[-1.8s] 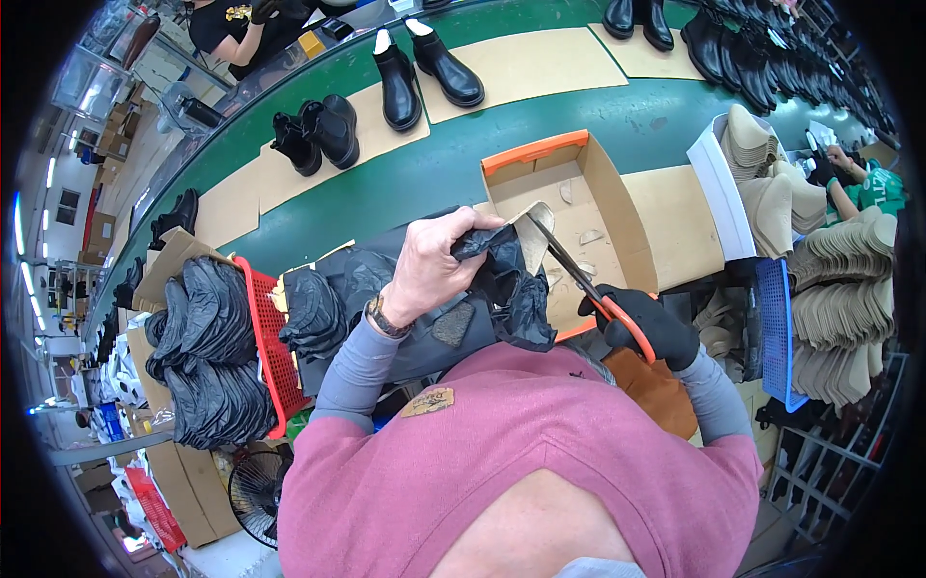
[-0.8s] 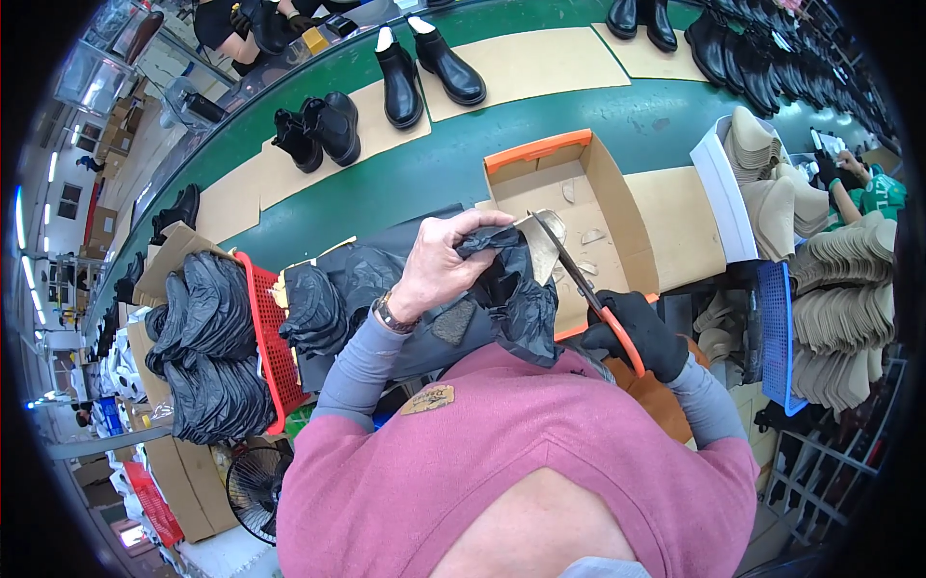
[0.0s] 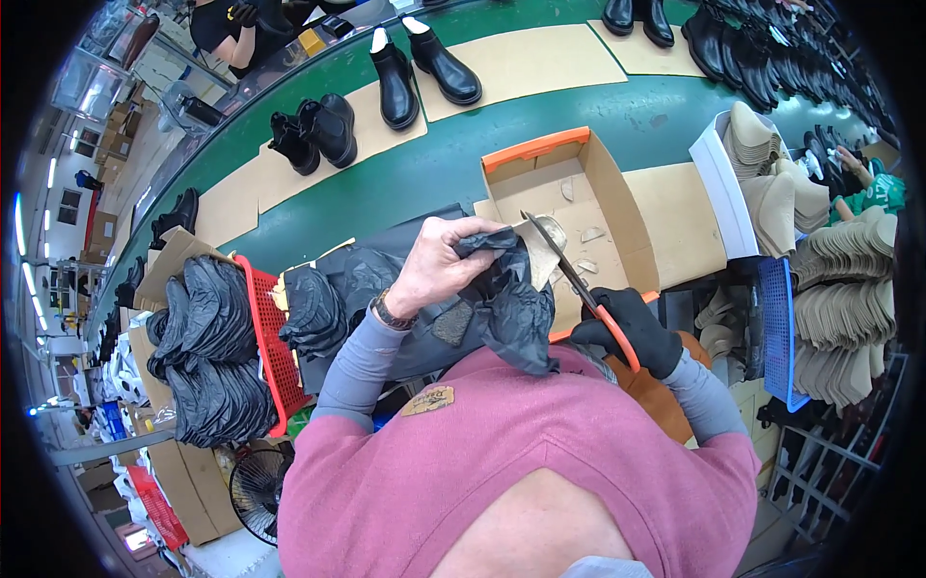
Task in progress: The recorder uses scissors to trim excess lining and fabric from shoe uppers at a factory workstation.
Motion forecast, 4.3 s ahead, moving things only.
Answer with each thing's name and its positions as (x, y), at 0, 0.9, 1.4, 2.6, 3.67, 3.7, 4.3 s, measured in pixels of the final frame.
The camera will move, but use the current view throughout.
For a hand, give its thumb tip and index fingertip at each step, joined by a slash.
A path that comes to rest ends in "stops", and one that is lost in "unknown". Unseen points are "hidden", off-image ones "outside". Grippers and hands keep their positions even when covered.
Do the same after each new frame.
orange-handled scissors: (580, 286) (585, 284) (584, 281) hidden (564, 266) stops
cardboard shoe insert in black plastic: (515, 289) (525, 301) (531, 311) (531, 228) (542, 296) (538, 294) (501, 223)
left hand: (489, 255)/(506, 232) (506, 269)/(515, 246) (523, 273)/(533, 254) (490, 199)/(494, 159) (494, 248)/(511, 180) (491, 247)/(516, 178) (473, 216)/(434, 165)
right hand: (576, 343)/(591, 324) (583, 347)/(585, 337) (571, 345)/(579, 306) (555, 252)/(547, 219) (543, 253)/(510, 227) (543, 258)/(508, 235) (538, 234)/(541, 215)

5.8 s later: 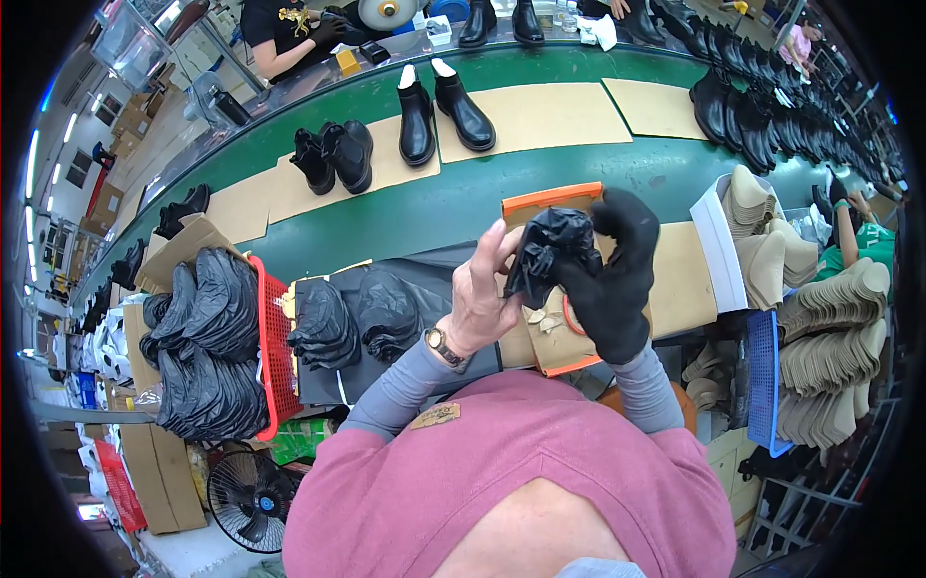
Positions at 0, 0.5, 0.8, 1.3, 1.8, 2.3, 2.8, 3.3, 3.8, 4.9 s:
cardboard shoe insert in black plastic: (551, 251) (522, 237) (547, 223) (472, 230) (401, 270) (366, 283) (373, 302) (385, 295) stops
cardboard shoe insert in black plastic: hidden hidden hidden hidden hidden hidden hidden (158, 406) (174, 367) (509, 300)
left hand: (523, 271)/(495, 211) (507, 267)/(520, 241) (513, 255)/(501, 222) (446, 282)/(433, 256) (346, 292)/(355, 275) (346, 322)/(334, 305) (393, 352)/(348, 312) (261, 333)/(231, 314) (193, 381)/(174, 385) (499, 292)/(501, 258)
right hand: (573, 243)/(594, 213) (564, 292)/(567, 219) (569, 247)/(556, 207) (495, 234)/(486, 203) (392, 247)/(380, 224) (377, 293)/(350, 279) (388, 348)/(356, 324) (390, 333)/(363, 285) (422, 304)/(402, 260) (534, 270)/(529, 246)

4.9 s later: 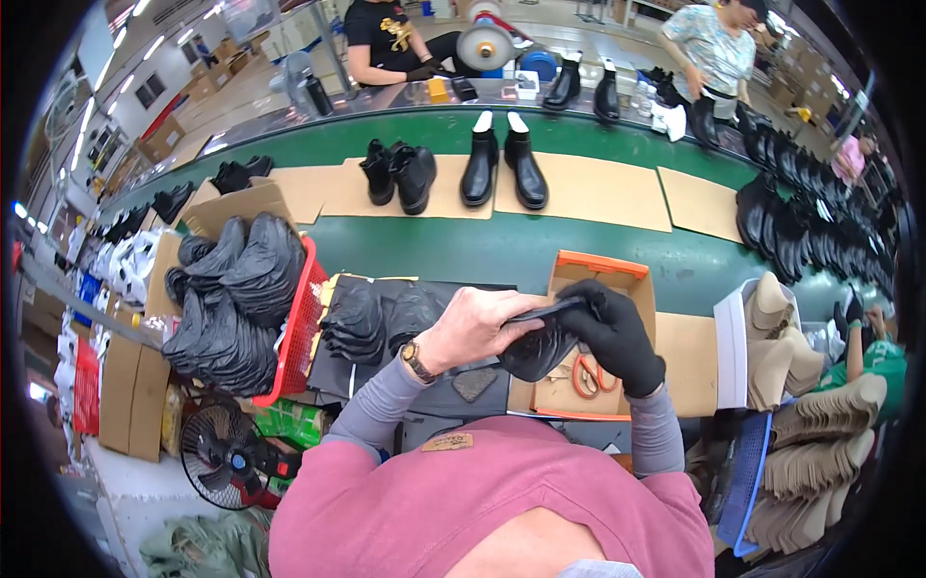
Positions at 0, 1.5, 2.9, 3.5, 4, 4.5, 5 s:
cardboard shoe insert in black plastic: (538, 338) (589, 329) (582, 322) (565, 326) (574, 316) (549, 314) (557, 330)
left hand: (530, 332)/(540, 303) (570, 313)/(561, 310) (561, 324)/(550, 303) (551, 331)/(553, 309) (542, 322)/(558, 302) (520, 313)/(549, 297) (518, 321)/(552, 291)
right hand: (565, 320)/(565, 299) (584, 332)/(627, 295) (581, 328)/(598, 294) (577, 326)/(588, 306) (608, 309)/(619, 298) (625, 300)/(626, 303) (605, 318)/(607, 303)

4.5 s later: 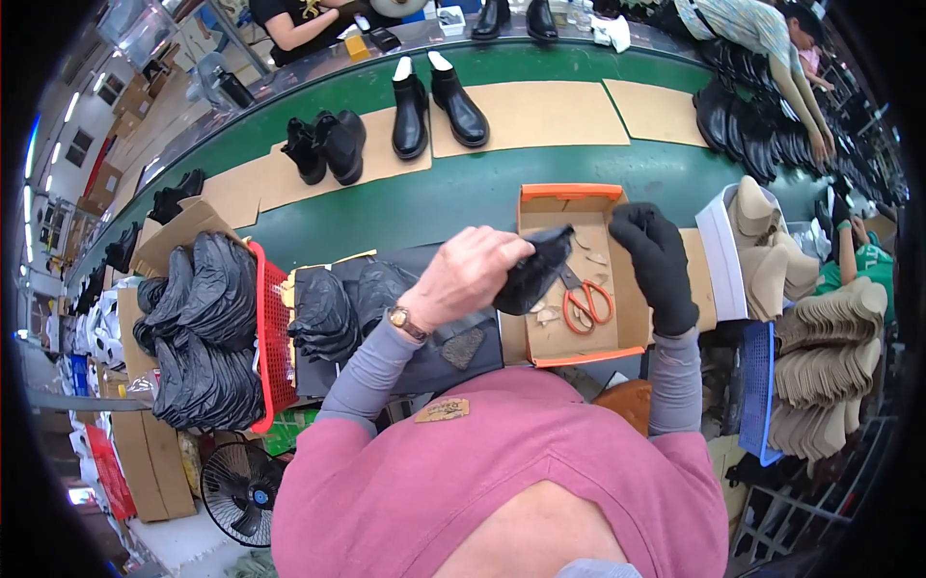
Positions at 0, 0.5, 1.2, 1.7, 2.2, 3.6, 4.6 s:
cardboard shoe insert in black plastic: (531, 267) (543, 283) (535, 296) (538, 308) (536, 288) (522, 262) (525, 273)
left hand: (496, 269)/(527, 247) (496, 278)/(529, 240) (482, 266)/(496, 212) (521, 277)/(519, 233) (493, 248)/(496, 227) (500, 246)/(494, 231) (509, 261)/(508, 235)
right hand: (612, 234)/(613, 236) (592, 257)/(591, 239) (578, 287)/(570, 273) (565, 267)/(558, 258) (562, 296)/(548, 266) (533, 291)/(535, 258) (586, 281)/(595, 275)

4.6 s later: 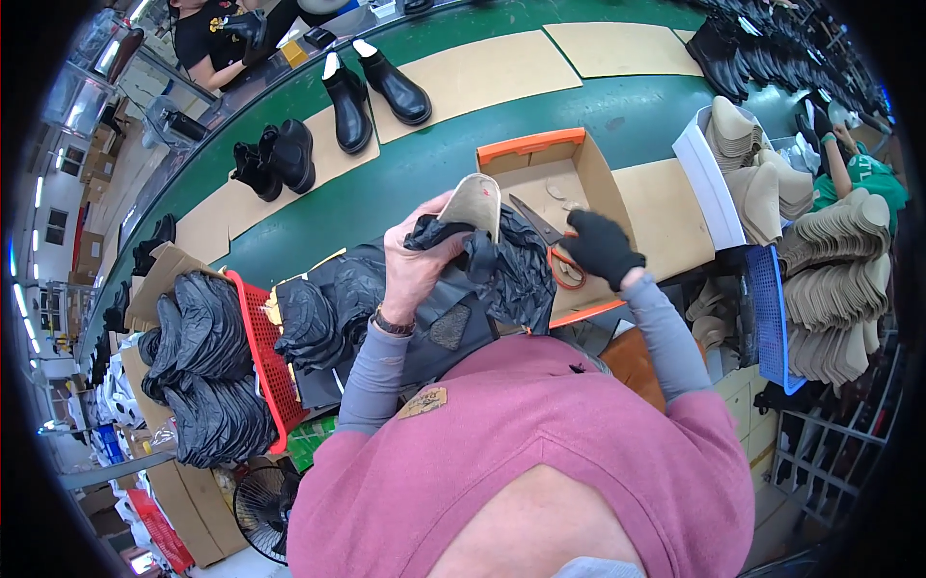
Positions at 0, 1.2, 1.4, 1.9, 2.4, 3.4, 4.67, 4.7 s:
orange-handled scissors: (551, 241) (611, 247) (555, 280) (554, 281) (563, 274) (599, 292) (588, 292) (587, 292)
cardboard shoe insert in black plastic: (489, 243) (481, 227) (494, 229) (482, 242) (502, 270) (503, 250) (508, 269) (507, 269)
left hand: (469, 234)/(462, 207) (447, 232)/(452, 198) (461, 230)/(466, 200) (446, 248)/(453, 218) (469, 265)/(480, 251) (469, 245)/(478, 219) (481, 263)/(491, 239) (481, 263)/(490, 238)
right hand: (564, 235)/(574, 227) (619, 273)/(616, 267) (581, 279)/(591, 267) (542, 298)/(540, 292) (525, 311)/(522, 299) (609, 314)/(609, 326) (578, 332)/(603, 312) (578, 332)/(603, 312)

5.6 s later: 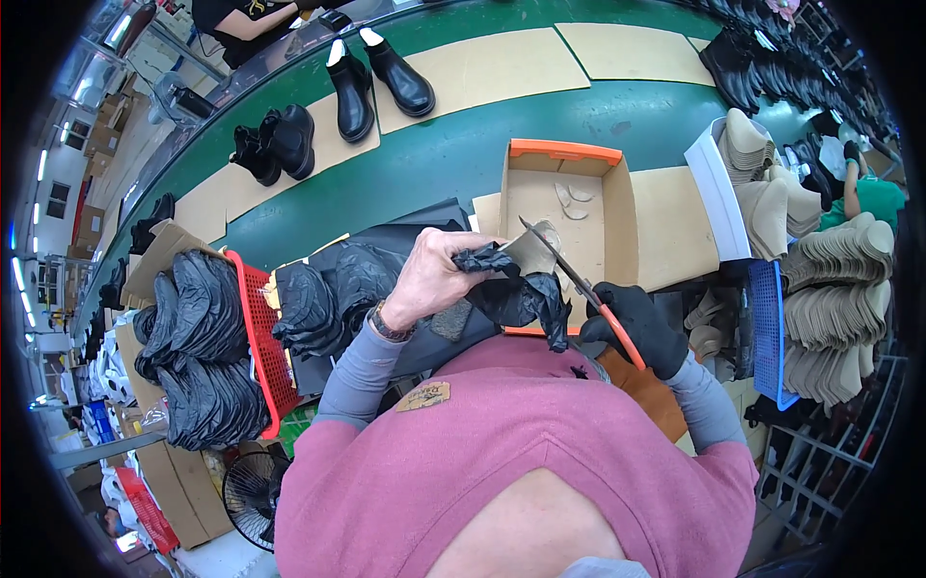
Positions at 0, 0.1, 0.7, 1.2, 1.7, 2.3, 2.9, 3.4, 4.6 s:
cardboard shoe insert in black plastic: (519, 277) (520, 279) (525, 288) (526, 295) (531, 297) (542, 301) (538, 304) (536, 306) (542, 244)
left hand: (491, 272)/(506, 244) (490, 273)/(505, 247) (486, 275)/(500, 253) (495, 287)/(506, 275) (502, 289)/(512, 276) (512, 290)/(521, 279) (512, 297)/(515, 284) (509, 298)/(511, 287) (506, 243)/(509, 172)
right hand: (577, 331)/(601, 314) (577, 331)/(602, 316) (580, 339)/(577, 311) (566, 335)/(592, 313) (569, 330)/(581, 304) (597, 343)/(573, 284) (579, 348)/(587, 301) (574, 332)/(576, 308) (576, 239)/(582, 222)

